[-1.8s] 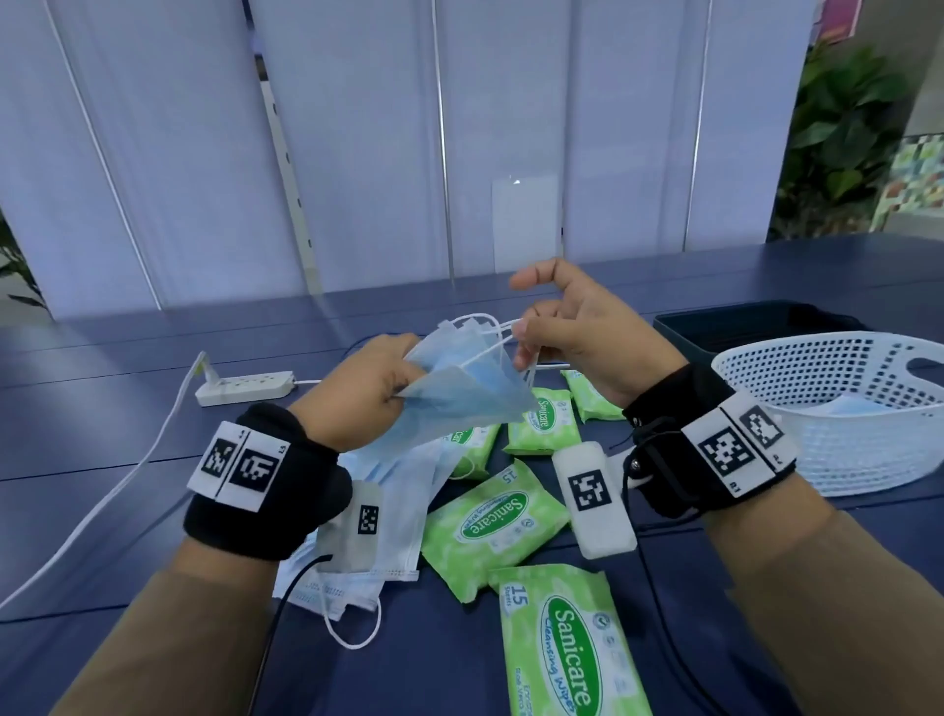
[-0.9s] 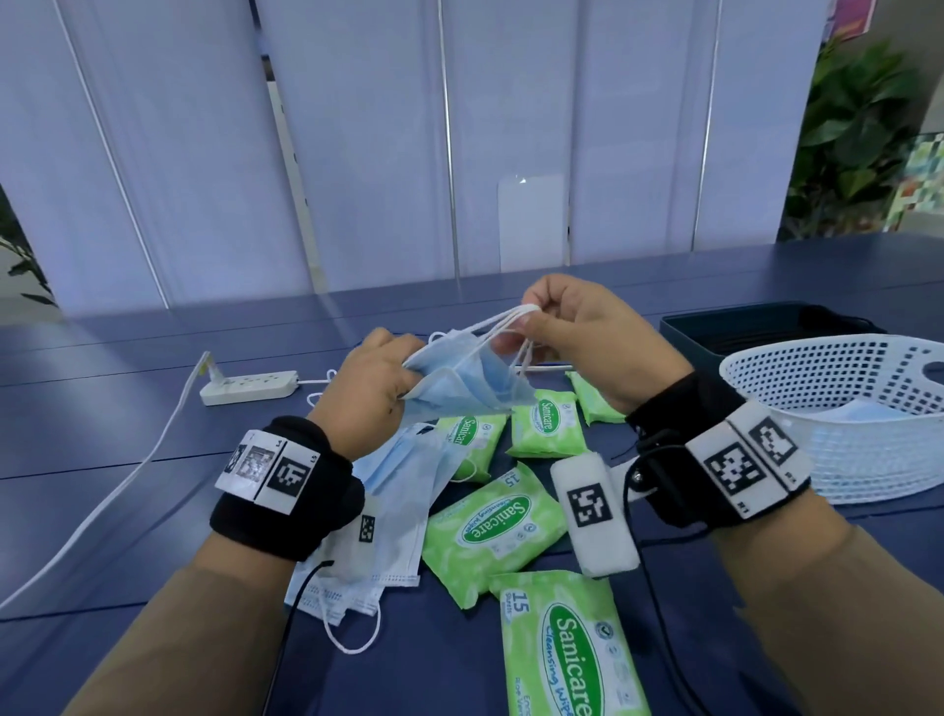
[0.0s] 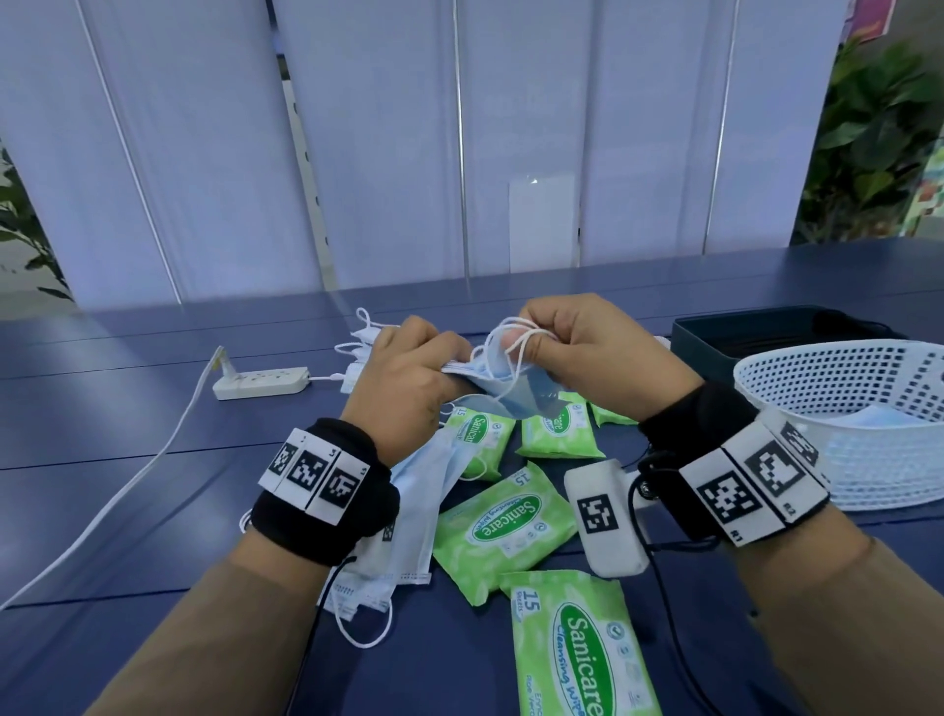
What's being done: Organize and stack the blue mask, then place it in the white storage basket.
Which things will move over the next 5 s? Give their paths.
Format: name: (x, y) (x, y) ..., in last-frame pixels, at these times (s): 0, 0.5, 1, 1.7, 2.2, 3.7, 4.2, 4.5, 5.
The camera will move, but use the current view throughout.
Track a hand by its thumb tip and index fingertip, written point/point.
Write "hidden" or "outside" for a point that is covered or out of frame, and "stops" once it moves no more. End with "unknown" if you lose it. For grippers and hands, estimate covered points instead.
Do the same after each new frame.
stack of blue face masks: (479, 376) (484, 380) (491, 388) (462, 380) (452, 401) (499, 397) (485, 429) (488, 428) (479, 433)
left hand: (451, 370)/(478, 385) (452, 376)/(482, 394) (440, 369)/(488, 382) (401, 376)/(446, 381) (419, 398)/(444, 395) (489, 393)/(480, 318) (487, 357)/(469, 295) (469, 350)/(457, 348) (435, 344)/(429, 333)
right hand: (499, 331)/(524, 363) (504, 354)/(498, 342) (527, 353)/(517, 362) (542, 357)/(578, 364) (510, 337)/(533, 334) (501, 238)/(486, 212) (436, 299)/(381, 261) (458, 286)/(404, 253) (502, 343)/(514, 330)

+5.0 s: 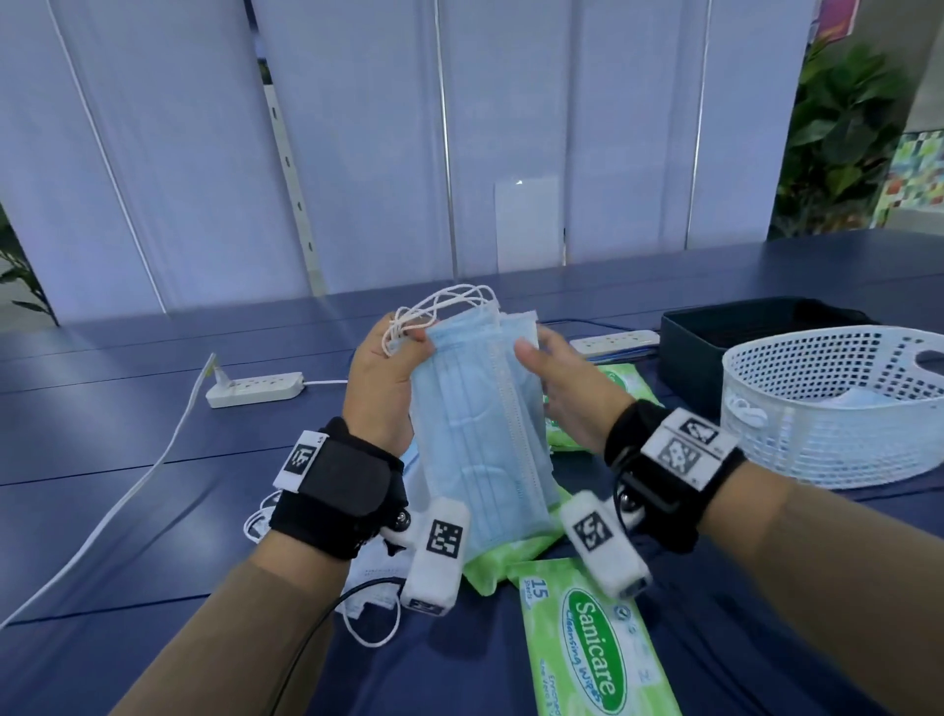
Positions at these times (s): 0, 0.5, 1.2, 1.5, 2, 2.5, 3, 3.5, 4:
stack of blue face masks: (481, 428) (475, 429) (472, 402) (474, 399) (469, 411) (469, 415) (468, 414) (462, 367) (429, 337)
left hand: (436, 342)/(429, 332) (439, 327)/(427, 327) (478, 364)/(435, 321) (480, 354)/(445, 318) (475, 352)/(440, 311) (429, 327)/(438, 319) (438, 311)/(435, 316) (458, 362)/(466, 346) (422, 318)/(430, 318)
right hand: (500, 339)/(511, 327) (468, 376)/(483, 294) (478, 415)/(492, 334) (482, 385)/(507, 288) (482, 360)/(452, 297) (473, 342)/(438, 283) (462, 310)/(473, 326) (479, 281)/(506, 264) (475, 359)/(471, 356)

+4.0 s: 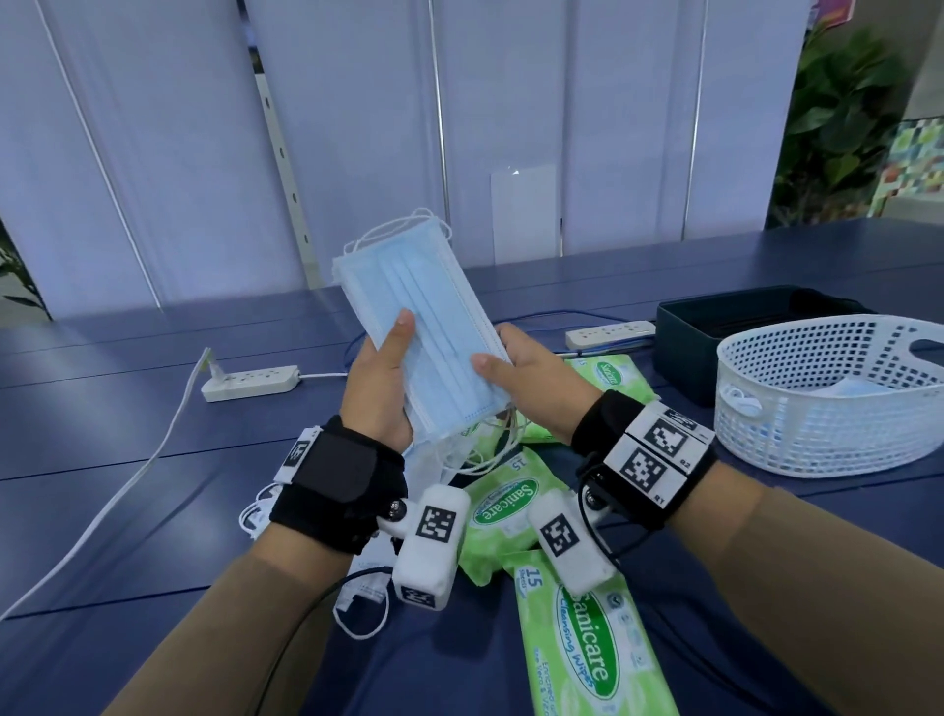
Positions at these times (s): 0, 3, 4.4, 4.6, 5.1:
stack of blue face masks: (423, 329) (835, 383) hidden (836, 381) (836, 381)
loose pile of blue face masks: (381, 549) (381, 549) (309, 504) (325, 505) (549, 487)
left hand: (416, 310)/(425, 310) (716, 411)/(729, 404) (345, 454)/(316, 461) (374, 465)/(364, 459) (483, 422)/(468, 431)
right hand: (470, 351)/(466, 348) (891, 374)/(888, 370) (389, 454)/(423, 446) (379, 467)/(439, 399) (598, 434)/(594, 432)

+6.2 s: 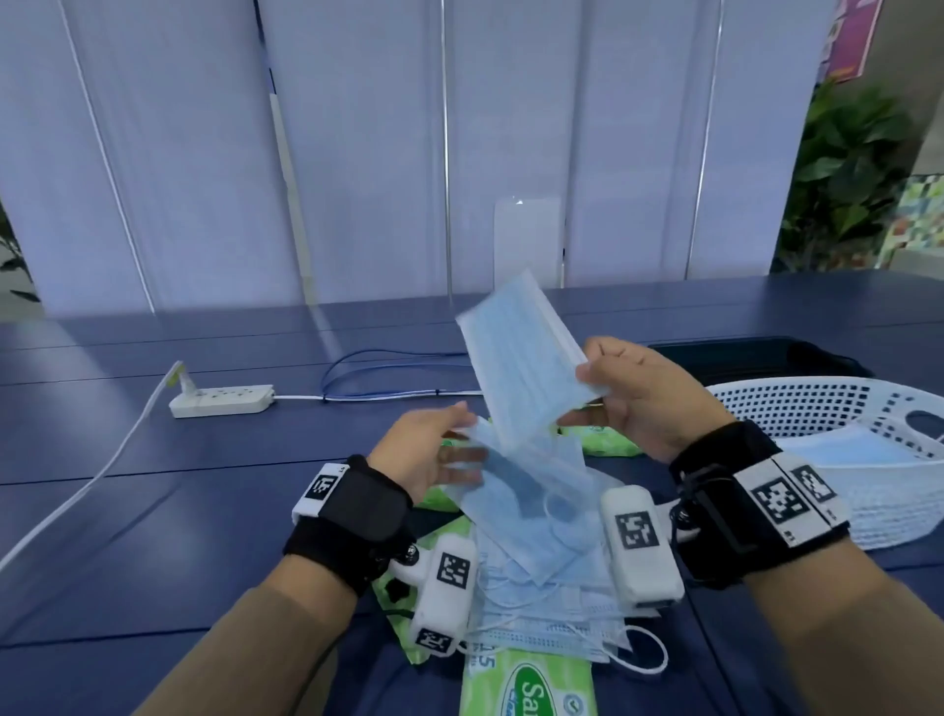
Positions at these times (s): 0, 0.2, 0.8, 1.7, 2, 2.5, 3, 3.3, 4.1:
loose pile of blue face masks: (540, 539) (535, 592) stops
stack of blue face masks: (524, 359) (489, 397) (461, 358) (512, 438) (506, 423) (511, 439) (538, 405) (576, 379) (524, 384)
single blue face mask: hidden hidden hidden hidden hidden hidden (424, 476) (415, 477) (464, 401)
left hand: (472, 406)/(483, 426) (466, 374)/(505, 402) (428, 360)/(429, 315) (505, 346)/(516, 318) (500, 339)/(523, 322) (498, 363)/(515, 320) (426, 360)/(421, 327) (394, 471)/(363, 465) (505, 311)/(517, 311)
right hand: (564, 373)/(601, 379) (553, 405)/(569, 403) (526, 435)/(529, 408) (544, 332)/(523, 310) (548, 334)/(541, 291) (568, 339)/(561, 297) (555, 375)/(536, 364) (596, 366)/(574, 332) (549, 350)/(531, 339)

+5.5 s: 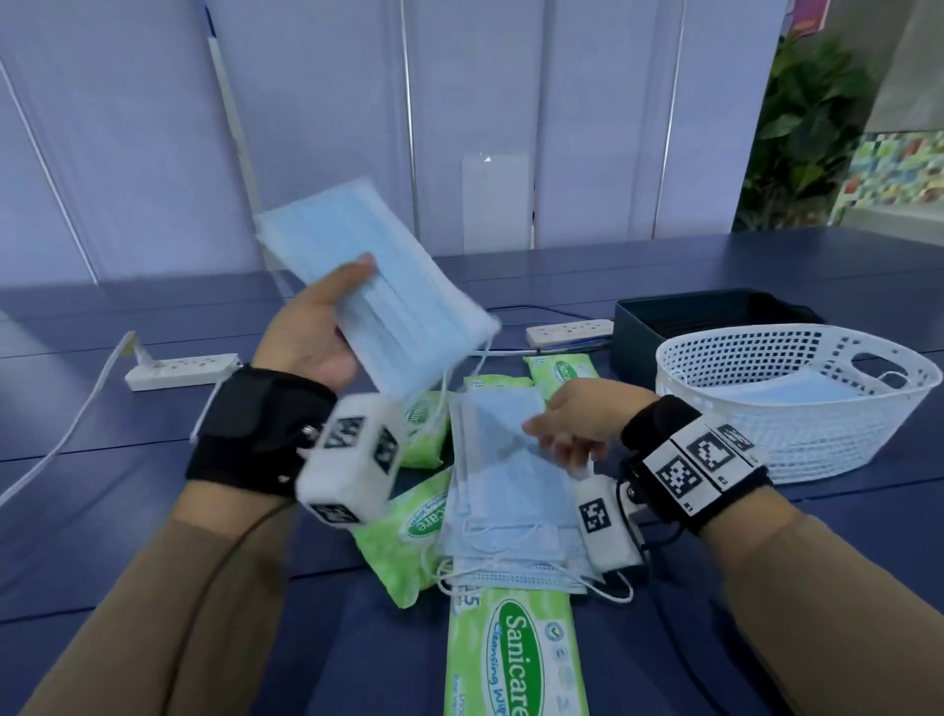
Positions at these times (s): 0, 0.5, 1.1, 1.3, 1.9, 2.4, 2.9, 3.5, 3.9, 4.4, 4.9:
stack of blue face masks: (376, 288) (447, 351) (479, 355) (446, 356) (491, 436) (493, 432) (491, 377) (439, 372) (490, 436) (505, 315) (514, 367)
left hand: (378, 263)/(389, 254) (434, 339)/(448, 335) (463, 327)/(474, 319) (426, 327)/(436, 317) (464, 422)/(476, 425) (460, 412)/(474, 419) (454, 363)/(476, 361) (407, 346)/(430, 355) (457, 415)/(469, 434) (467, 288)/(471, 276) (486, 316)/(474, 277)
right hand: (526, 422)/(549, 445) (534, 451)/(559, 451) (511, 335)/(497, 374) (536, 392)/(560, 425) (546, 438)/(549, 445) (533, 433)/(551, 440) (514, 376)/(508, 354) (532, 400)/(551, 436) (532, 436)/(565, 459) (557, 407)/(546, 411) (575, 328)/(574, 325)

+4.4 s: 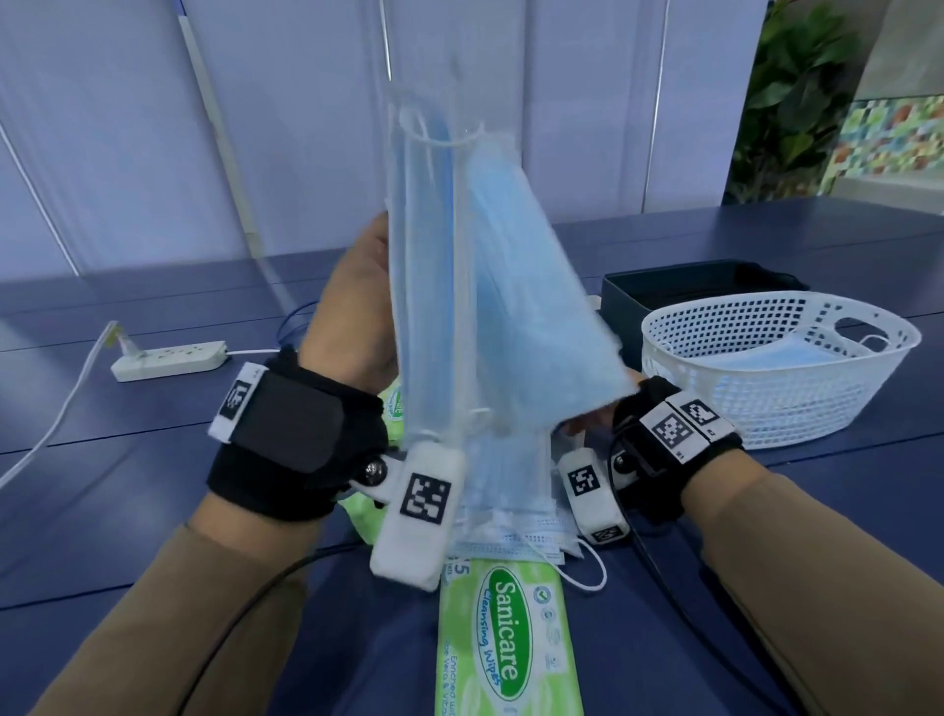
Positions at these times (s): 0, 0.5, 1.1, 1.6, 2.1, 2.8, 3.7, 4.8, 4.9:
stack of blue face masks: (487, 288) (499, 342) (482, 330) (501, 347) (482, 350) (493, 366) (487, 359) (421, 288) (418, 314)
left hand: (448, 262)/(450, 248) (468, 290)/(456, 251) (451, 281)/(439, 291) (501, 314)/(492, 269) (467, 293)/(437, 255) (482, 310)/(471, 272) (501, 411)/(511, 372) (410, 312)/(424, 301) (407, 332)/(422, 325)
right hand: (546, 382)/(535, 386) (560, 302)/(559, 298) (492, 328)/(487, 264) (515, 293)/(504, 258) (531, 286)/(528, 169) (534, 272)/(482, 247) (516, 349)/(494, 327) (533, 352)/(546, 366) (540, 380)/(556, 394)

